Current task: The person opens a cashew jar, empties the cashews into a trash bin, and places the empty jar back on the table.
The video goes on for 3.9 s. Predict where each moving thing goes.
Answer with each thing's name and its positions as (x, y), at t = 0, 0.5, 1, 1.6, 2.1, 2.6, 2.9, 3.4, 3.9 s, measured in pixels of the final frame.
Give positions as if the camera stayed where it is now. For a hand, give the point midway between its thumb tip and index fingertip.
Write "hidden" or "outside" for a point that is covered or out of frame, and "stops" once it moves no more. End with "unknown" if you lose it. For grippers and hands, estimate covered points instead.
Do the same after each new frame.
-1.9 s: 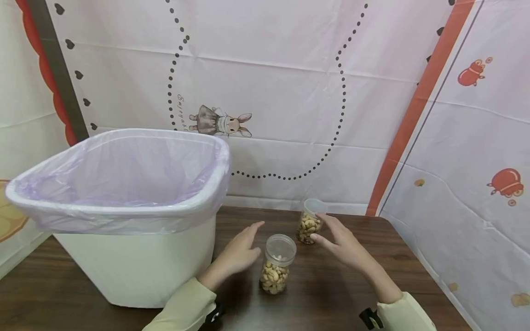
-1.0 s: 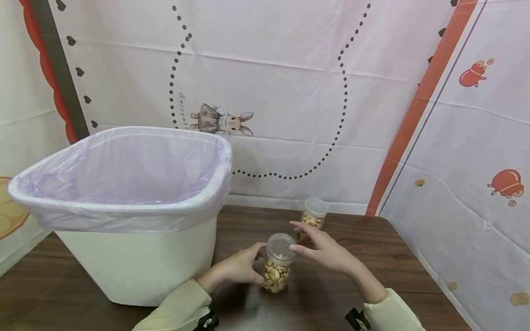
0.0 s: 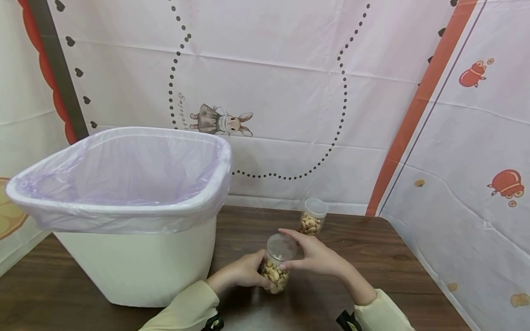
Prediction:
clear plastic jar of cashews with lid: (278, 264) (278, 264) (279, 262) (280, 254) (280, 252) (278, 248) stops
left hand: (269, 277) (270, 278) (270, 276) (272, 267) (271, 265) (268, 261) stops
right hand: (276, 247) (275, 250) (279, 249) (286, 241) (290, 239) stops

